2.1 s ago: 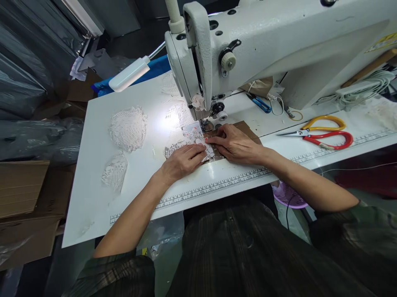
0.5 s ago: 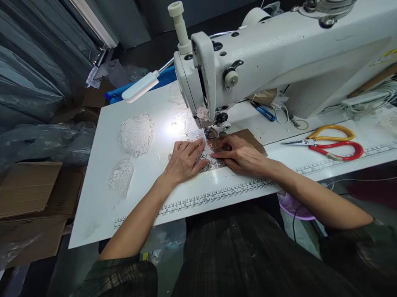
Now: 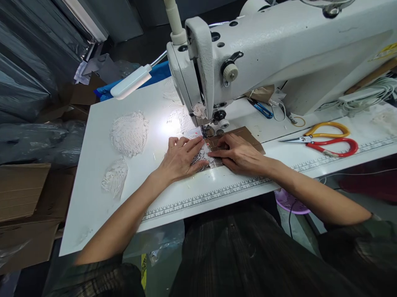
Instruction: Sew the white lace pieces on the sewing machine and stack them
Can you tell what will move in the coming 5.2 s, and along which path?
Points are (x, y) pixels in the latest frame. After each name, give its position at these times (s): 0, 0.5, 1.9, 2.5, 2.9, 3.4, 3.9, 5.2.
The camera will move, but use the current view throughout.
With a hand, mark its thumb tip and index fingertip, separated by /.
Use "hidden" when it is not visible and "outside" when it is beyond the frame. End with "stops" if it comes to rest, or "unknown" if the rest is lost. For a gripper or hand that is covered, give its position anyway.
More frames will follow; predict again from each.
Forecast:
white lace piece: (197, 147) (195, 145) (192, 141) (191, 137) (191, 134) (191, 132) stops
left hand: (208, 162)/(206, 144) (205, 152)/(205, 140) (201, 148)/(205, 136) (201, 148)/(204, 143) (201, 150)/(205, 145) (206, 145)/(204, 139) (201, 149)/(202, 147) (204, 144)/(205, 146)
right hand: (222, 158)/(208, 156) (220, 157)/(205, 153) (216, 155)/(204, 150) (217, 154)/(205, 149) (216, 153)/(205, 147) (216, 144)/(208, 137) (222, 143)/(217, 138) (215, 152)/(206, 149)

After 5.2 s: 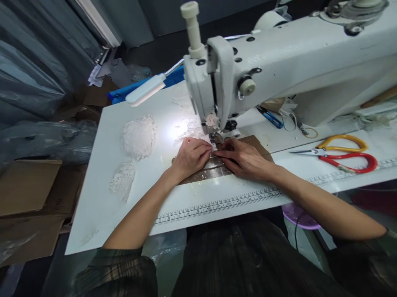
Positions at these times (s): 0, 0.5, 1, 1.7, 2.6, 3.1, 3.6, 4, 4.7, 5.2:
white lace piece: (198, 137) (197, 136) (196, 137) (199, 136) (195, 135) (193, 132) (190, 132) (191, 131) (196, 140) (195, 134)
blue thread snips: (271, 118) (271, 118) (271, 118) (271, 118) (262, 135) (218, 140) (213, 144) (215, 142) (228, 156) (251, 131)
left hand: (212, 151)/(213, 153) (212, 154)/(213, 155) (208, 149)/(209, 149) (212, 154)/(214, 153) (212, 148)/(207, 139) (209, 145)/(205, 135) (208, 145)/(206, 135) (209, 145)/(206, 136) (211, 153)/(209, 145) (207, 148)/(208, 149)
right hand: (223, 160)/(214, 156) (224, 162)/(215, 157) (237, 144)/(227, 142) (243, 139)/(232, 137) (260, 138)/(259, 140) (217, 143)/(223, 146) (213, 144)/(220, 142) (212, 142)/(219, 144) (219, 155)/(223, 153) (225, 155)/(215, 151)

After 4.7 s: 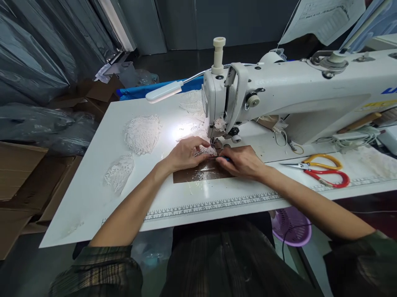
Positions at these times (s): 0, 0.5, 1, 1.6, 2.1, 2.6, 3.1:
blue thread snips: (226, 159) (248, 142) stops
left hand: (210, 156)/(209, 148) (207, 151)/(208, 152) (210, 153)/(210, 155) (209, 154)/(211, 156) (210, 155)/(211, 157) (208, 158)/(212, 158) (208, 158)/(212, 153)
right hand: (218, 158)/(220, 158) (223, 160)/(214, 155) (221, 163)/(212, 157) (226, 152)/(218, 151) (225, 156)/(214, 152) stops

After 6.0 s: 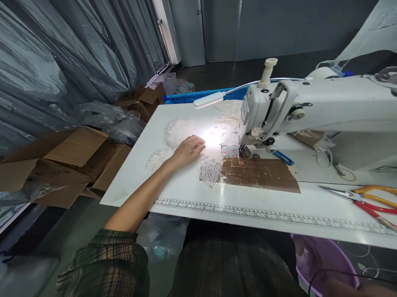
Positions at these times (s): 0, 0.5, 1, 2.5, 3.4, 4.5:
white lace piece: (210, 165) (214, 165) (234, 182) (229, 160) stops
left hand: (205, 149)/(206, 149) (213, 152)/(210, 154) (235, 158)/(236, 156) (237, 166)/(238, 167) (235, 167)/(236, 168) (232, 164)/(237, 160)

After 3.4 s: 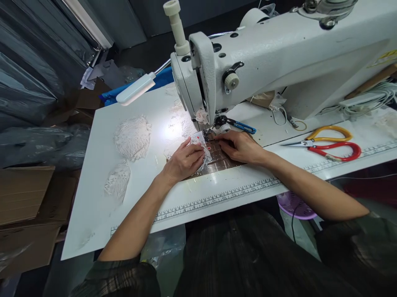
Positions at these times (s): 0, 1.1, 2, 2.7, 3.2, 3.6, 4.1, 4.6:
white lace piece: (197, 150) (195, 152) (195, 146) (194, 143) (193, 140) (194, 138) (193, 136) (194, 141)
left hand: (203, 157)/(205, 157) (200, 155)/(204, 149) (202, 150)/(206, 144) (202, 151)/(207, 146) (203, 151)/(207, 145) (203, 150)/(207, 143) (203, 145)/(206, 138) (197, 143)/(199, 142)
right hand: (222, 144)/(212, 140) (217, 157)/(207, 157) (217, 158)/(206, 155) (216, 158)/(205, 155) (215, 155)/(205, 155) (214, 155)/(204, 153) (214, 150)/(205, 146) (223, 139)/(225, 144)

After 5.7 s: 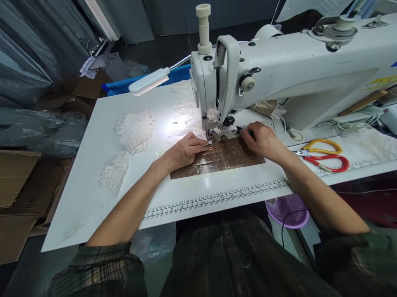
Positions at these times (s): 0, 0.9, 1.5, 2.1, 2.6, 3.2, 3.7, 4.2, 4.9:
white lace piece: (190, 134) (190, 128) (190, 128) (196, 142) (192, 144) (194, 139) (191, 140) (193, 133) (193, 137)
blue thread snips: (247, 132) (215, 139) (213, 139) (254, 120) (249, 122) stops
left hand: (200, 148)/(209, 153) (207, 142)/(203, 134) (207, 143)/(204, 134) (200, 133)/(202, 137) (202, 136)/(205, 135) (198, 140)/(198, 144) (249, 140)/(258, 131) (207, 154)/(208, 154) (199, 150)/(200, 148)
right hand: (241, 133)/(244, 140) (212, 141)/(216, 141) (209, 140)/(215, 142) (239, 136)/(236, 133) (236, 143)/(230, 142) (239, 140)/(232, 138) (276, 118)/(266, 119) (268, 122)/(258, 125) (244, 123)/(239, 126)

